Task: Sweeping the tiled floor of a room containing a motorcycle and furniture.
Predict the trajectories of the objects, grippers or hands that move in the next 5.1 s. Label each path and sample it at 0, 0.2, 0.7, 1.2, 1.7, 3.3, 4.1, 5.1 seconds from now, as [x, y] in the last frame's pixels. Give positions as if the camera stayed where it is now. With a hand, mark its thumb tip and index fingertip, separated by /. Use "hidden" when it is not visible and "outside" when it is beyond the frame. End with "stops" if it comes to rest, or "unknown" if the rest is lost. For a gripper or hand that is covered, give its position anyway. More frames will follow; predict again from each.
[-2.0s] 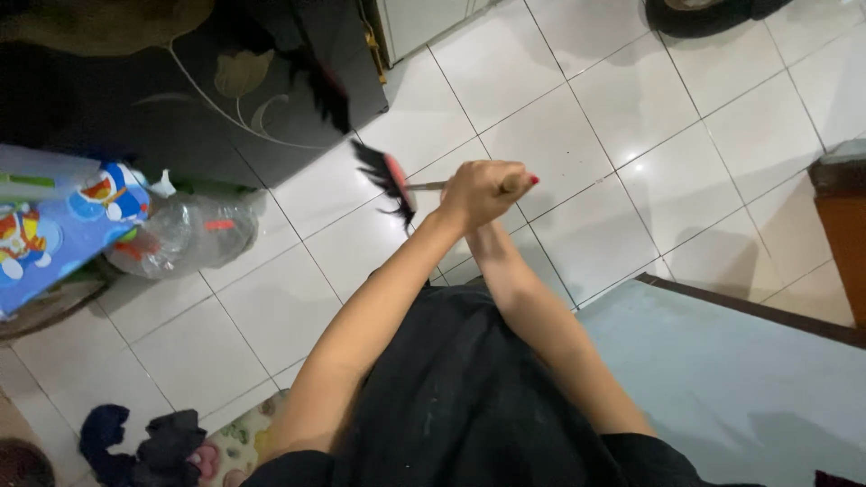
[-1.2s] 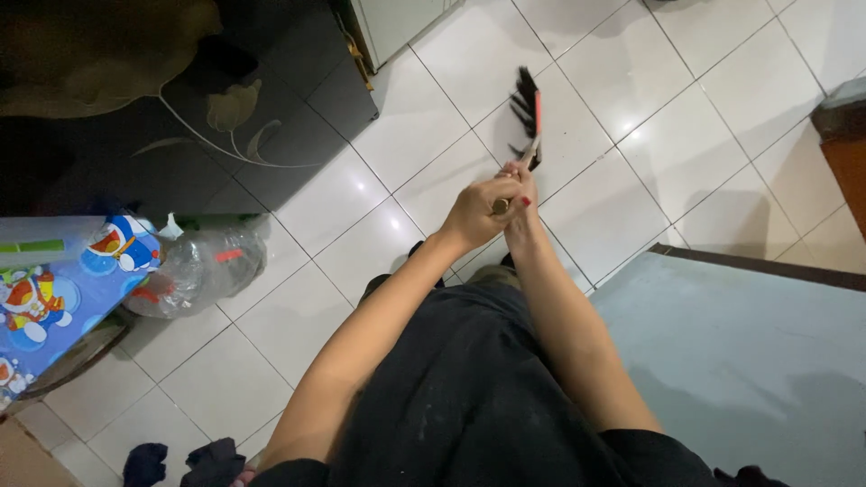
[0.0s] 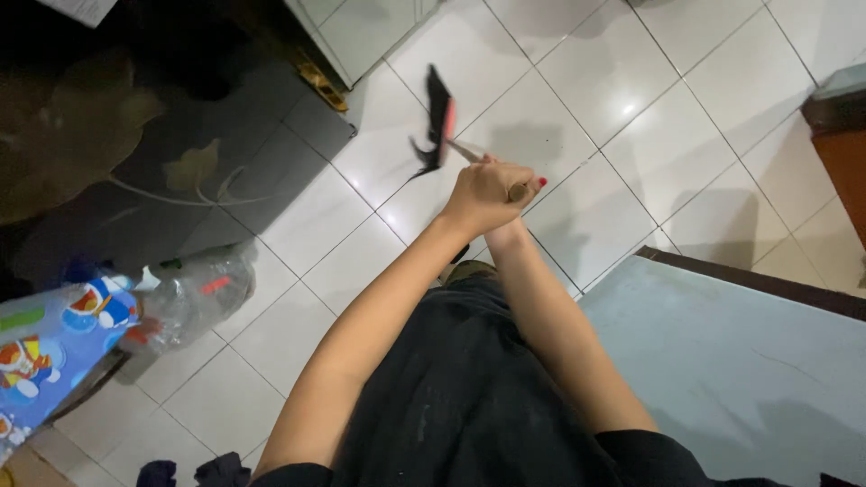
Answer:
red and black broom with wooden handle: [447, 137] [493, 124] [527, 115] [470, 133] [426, 182] [362, 36] [511, 49] [389, 24]
left hand: [539, 182]/[514, 194] [551, 181]/[532, 188] [507, 180]/[504, 180] [558, 167]/[540, 170] [568, 157]/[527, 165] [464, 59]/[440, 74] [456, 72]/[437, 86] [488, 43]/[454, 45]
right hand: [500, 163]/[487, 159] [521, 160]/[506, 153] [489, 148]/[494, 157] [517, 141]/[507, 154] [505, 147]/[494, 160] [474, 113]/[445, 115] [473, 94]/[474, 107] [495, 97]/[475, 104]

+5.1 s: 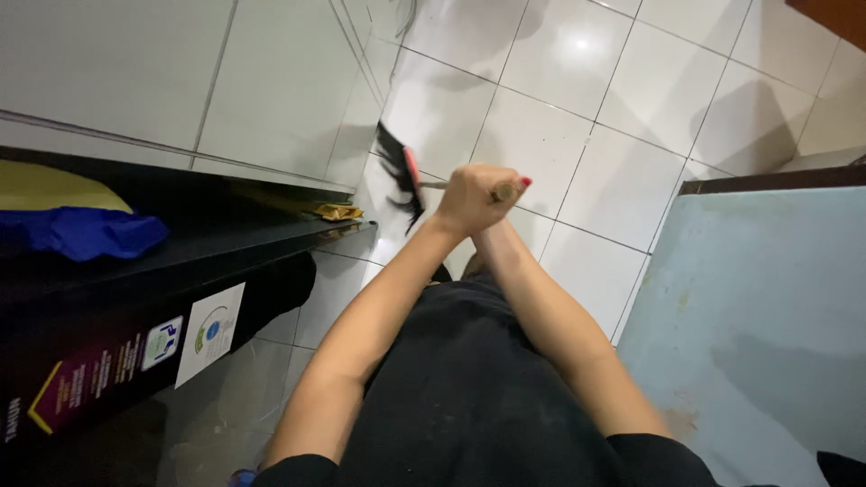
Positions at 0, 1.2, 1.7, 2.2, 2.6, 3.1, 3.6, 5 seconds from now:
red and black broom with wooden handle: [411, 180] [392, 70] [479, 63] outside outside outside outside outside
left hand: [529, 180]/[497, 193] [494, 90]/[473, 115] [562, 78]/[535, 98] [568, 24]/[547, 46] outside outside outside outside
right hand: [517, 174]/[500, 186] [478, 94]/[465, 89] [511, 114]/[498, 111] [519, 58]/[509, 65] [497, 16]/[481, 17] [531, 0]/[509, 17] outside outside

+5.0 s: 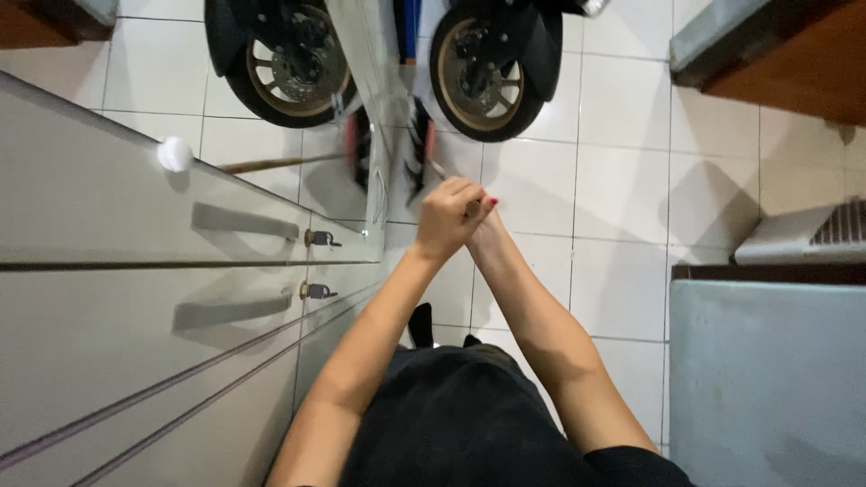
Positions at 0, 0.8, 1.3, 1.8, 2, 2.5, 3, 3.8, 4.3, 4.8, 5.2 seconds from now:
red and black broom with wooden handle: [428, 157] [423, 122] [485, 188] [544, 209] [513, 219] [445, 273] [523, 233] [519, 272] [499, 301] [570, 266] [607, 208]
left hand: [495, 197]/[479, 198] [491, 172]/[479, 159] [568, 235]/[559, 223] [571, 273]/[565, 256] [583, 270]/[571, 258] [565, 275]/[549, 274] [593, 292]/[585, 285] [647, 331]/[644, 319] [647, 328]/[643, 319] [669, 338]/[667, 328] [648, 313]/[647, 301]
right hand: [477, 182]/[462, 193] [471, 142]/[457, 146] [550, 207]/[531, 212] [540, 222]/[537, 231] [530, 226]/[524, 231] [543, 245]/[532, 253] [547, 246]/[543, 255] [595, 273]/[585, 279] [604, 279]/[589, 286] [619, 294]/[608, 286] [601, 255]/[598, 262]

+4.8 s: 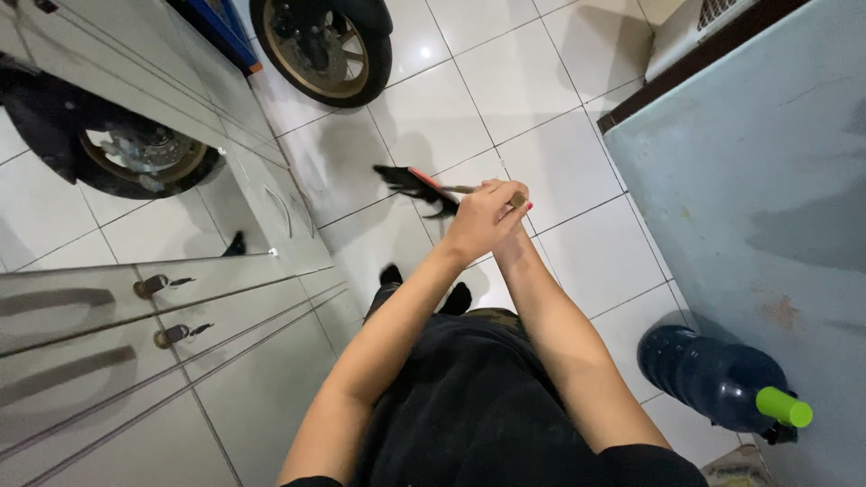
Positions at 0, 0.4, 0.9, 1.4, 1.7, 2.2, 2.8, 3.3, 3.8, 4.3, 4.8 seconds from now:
red and black broom with wooden handle: [429, 188] [442, 113] [450, 34] [500, 206] [501, 206] [502, 86] [515, 202] [487, 57] [470, 30] [428, 132] outside
left hand: [527, 206]/[523, 197] [507, 192]/[501, 182] [447, 67]/[418, 82] [470, 86]/[446, 103] [470, 98]/[442, 119] [492, 91]/[469, 112] [491, 106]/[469, 123] [425, 6]/[417, 38] outside [406, 10]/[382, 23] outside
right hand: [500, 187]/[488, 185] [479, 158]/[480, 166] [445, 90]/[438, 94] [476, 153]/[475, 152] [458, 159]/[458, 165] [476, 116]/[468, 118] [481, 159]/[478, 163] [437, 76]/[435, 81] [431, 44]/[425, 55] [407, 90]/[403, 92] outside

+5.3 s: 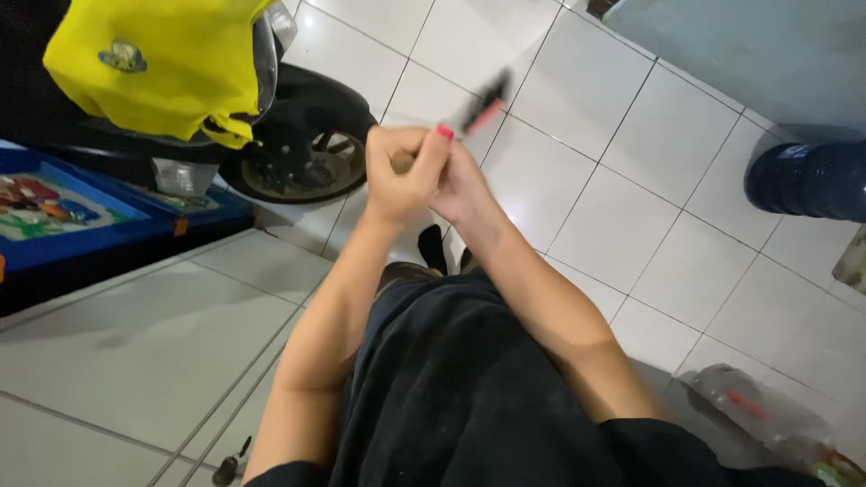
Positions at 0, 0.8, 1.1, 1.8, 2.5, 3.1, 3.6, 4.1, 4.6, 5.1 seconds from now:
red and black broom with wooden handle: [480, 116] [432, 156] [383, 119] [444, 189] [475, 122] [535, 164] [514, 88] [635, 190] [645, 45] outside
left hand: [444, 130]/[433, 173] [392, 124]/[383, 163] [423, 133]/[405, 169] [352, 118]/[350, 160] [439, 121]/[422, 160] [473, 123]/[464, 158] [552, 165]/[524, 173] [610, 114]/[594, 142] [603, 48]/[602, 68] outside/[549, 29]
right hand: [430, 131]/[420, 141] [373, 173]/[357, 156] [385, 156]/[370, 162] [372, 162]/[379, 168] [430, 124]/[409, 138] [455, 145]/[454, 155] [500, 154]/[480, 143] [568, 147]/[573, 157] [562, 76]/[570, 88] [490, 34]/[498, 47]

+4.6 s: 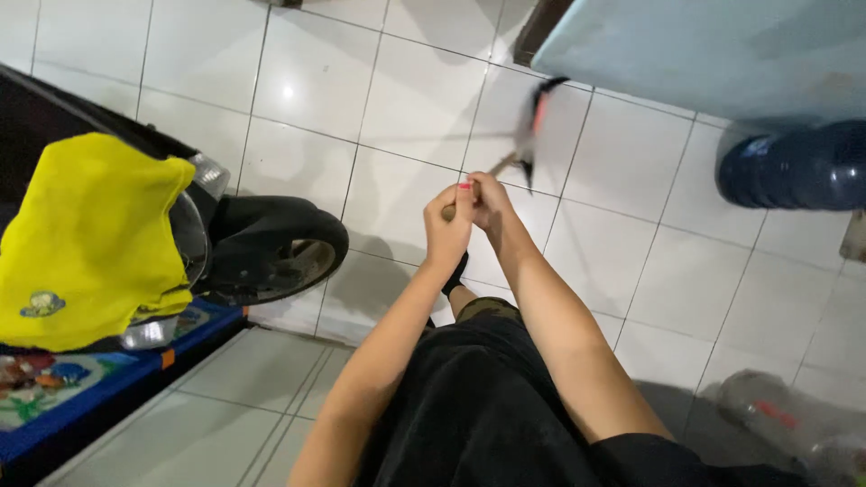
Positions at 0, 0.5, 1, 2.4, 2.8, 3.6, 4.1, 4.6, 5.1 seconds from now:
red and black broom with wooden handle: [521, 152] [398, 131] [479, 164] [410, 61] outside outside outside [193, 23] [270, 69]
left hand: [465, 186]/[472, 197] [391, 176]/[397, 200] [377, 165]/[390, 177] [317, 72]/[334, 91] outside/[274, 16] outside [245, 5]/[271, 18] [124, 67]/[151, 74] [149, 80]/[174, 109]
right hand: [469, 174]/[477, 184] [384, 167]/[394, 176] [415, 160]/[417, 168] [375, 98]/[378, 99] [313, 49]/[316, 56] [374, 15]/[380, 12] [302, 31]/[305, 33] [226, 98]/[231, 100] [260, 105]/[260, 112]

